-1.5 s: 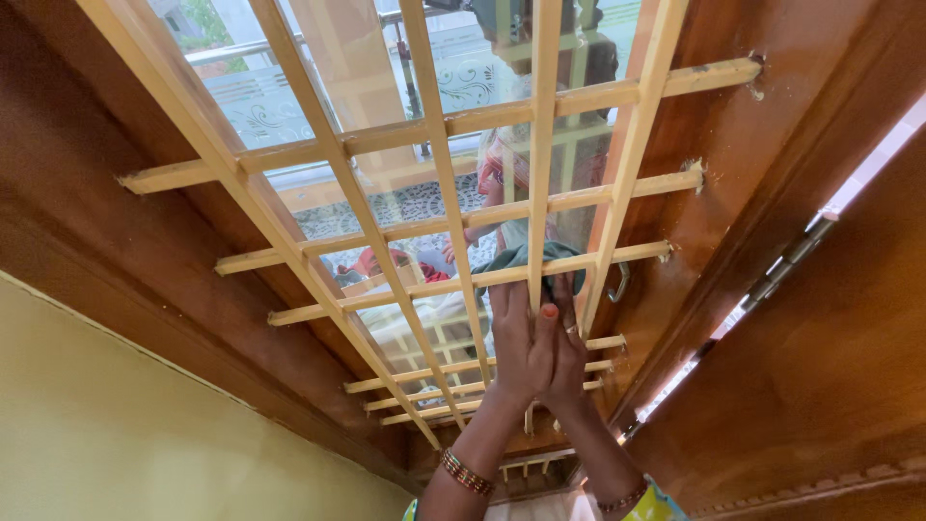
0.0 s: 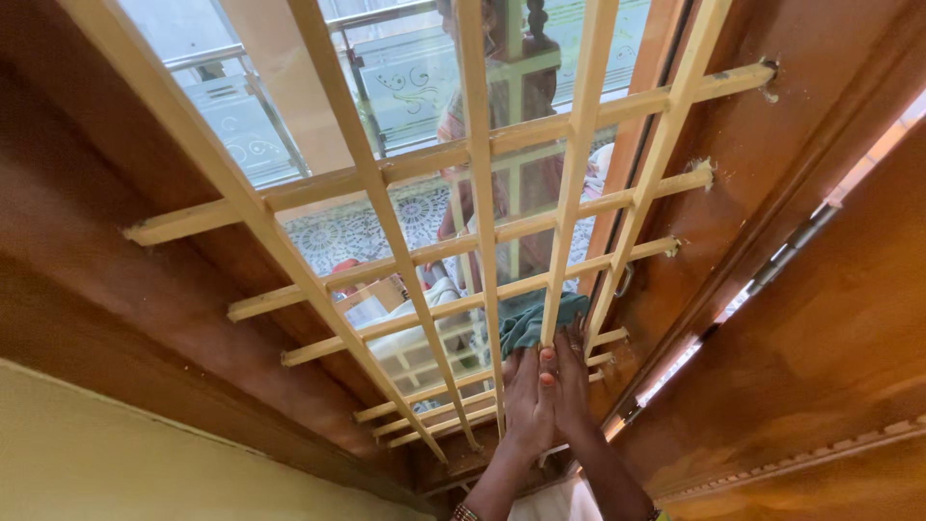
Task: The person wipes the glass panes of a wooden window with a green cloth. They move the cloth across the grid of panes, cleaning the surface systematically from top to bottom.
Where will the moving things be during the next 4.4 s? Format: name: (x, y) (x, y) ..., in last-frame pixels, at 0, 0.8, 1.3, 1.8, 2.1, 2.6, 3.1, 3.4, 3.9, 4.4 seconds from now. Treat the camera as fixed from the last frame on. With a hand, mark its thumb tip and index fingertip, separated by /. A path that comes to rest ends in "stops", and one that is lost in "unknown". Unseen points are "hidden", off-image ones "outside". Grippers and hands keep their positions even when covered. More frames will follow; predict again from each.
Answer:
dark green cloth: (532, 318) (529, 312) (541, 269) (521, 251) (548, 255) (525, 324) (514, 347) (488, 343) (476, 323) (465, 321)
left hand: (550, 368)/(548, 337) (560, 348)/(553, 348) (583, 310)/(541, 298) (581, 285)/(531, 268) (586, 297)/(543, 279) (562, 346)/(535, 345) (479, 374)/(471, 362) (469, 370)/(467, 343) (479, 349)/(443, 300) (499, 360)/(465, 327)
right hand: (541, 348)/(538, 327) (546, 345)/(541, 333) (557, 304)/(555, 258) (546, 288)/(540, 235) (557, 300)/(549, 265) (536, 349)/(542, 348) (531, 358)/(523, 333) (523, 339)/(487, 311) (518, 342)/(491, 302) (527, 332)/(476, 287)

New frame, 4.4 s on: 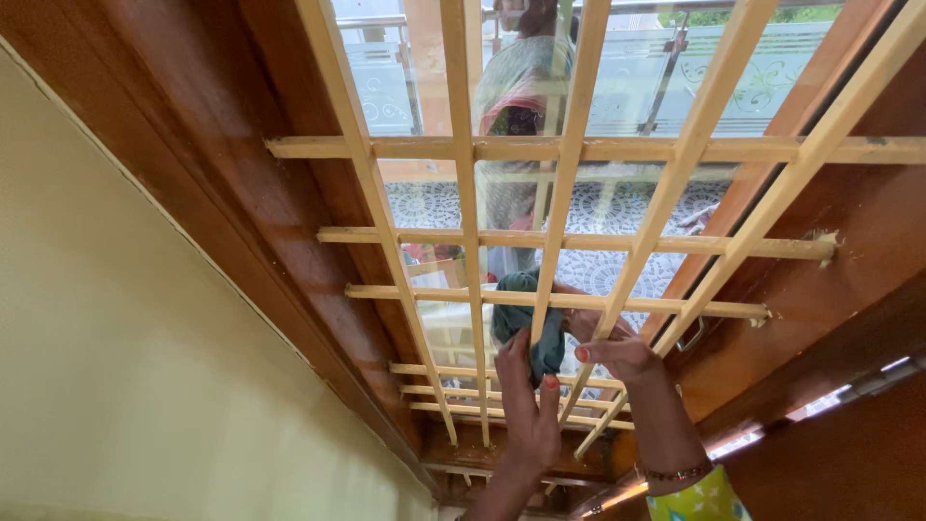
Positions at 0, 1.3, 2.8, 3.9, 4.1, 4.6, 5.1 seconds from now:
dark green cloth: (527, 321) (518, 305) (526, 299) (515, 330) (513, 317) (517, 280) (511, 323)
left hand: (547, 371)/(524, 328) (537, 353)/(537, 327) (566, 351)/(521, 305) (569, 381)/(540, 326) (573, 369)/(534, 320) (580, 333)/(530, 272) (562, 366)/(522, 318)
right hand: (584, 357)/(548, 294) (522, 385)/(539, 337) (510, 353)/(544, 303) (524, 360)/(542, 327) (520, 343)/(547, 305) (520, 309)/(559, 267) (518, 347)/(553, 317)

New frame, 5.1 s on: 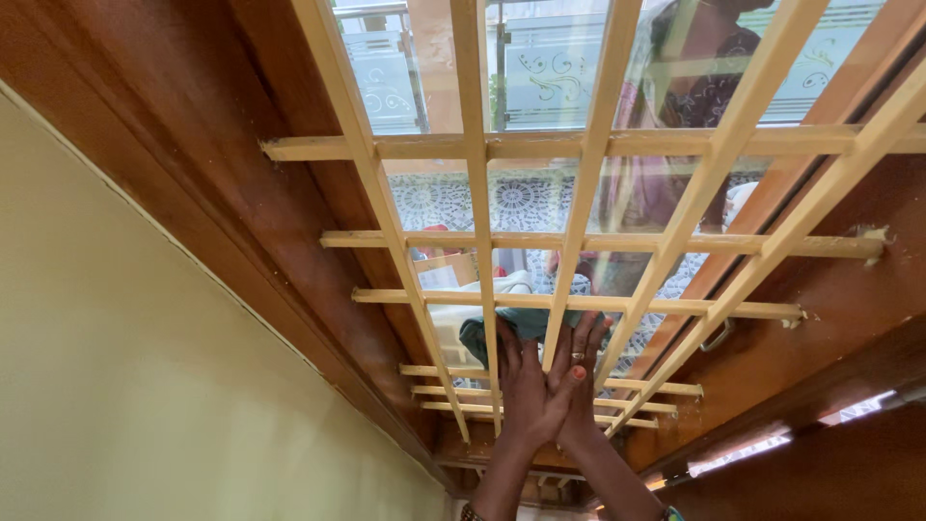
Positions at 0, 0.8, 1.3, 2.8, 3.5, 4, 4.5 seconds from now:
dark green cloth: (527, 324) (525, 282) (529, 299) (481, 407) (386, 321) (405, 352) (381, 329)
left hand: (584, 369)/(538, 319) (625, 322)/(586, 269) (606, 346)/(535, 293) (539, 496)/(472, 431) (396, 373)/(370, 322) (410, 392)/(398, 351) (381, 388)/(376, 329)
right hand: (534, 348)/(571, 315) (544, 310)/(585, 261) (538, 340)/(601, 296) (527, 465)/(524, 403) (400, 370)/(415, 313) (400, 403)/(406, 353) (396, 384)/(397, 328)

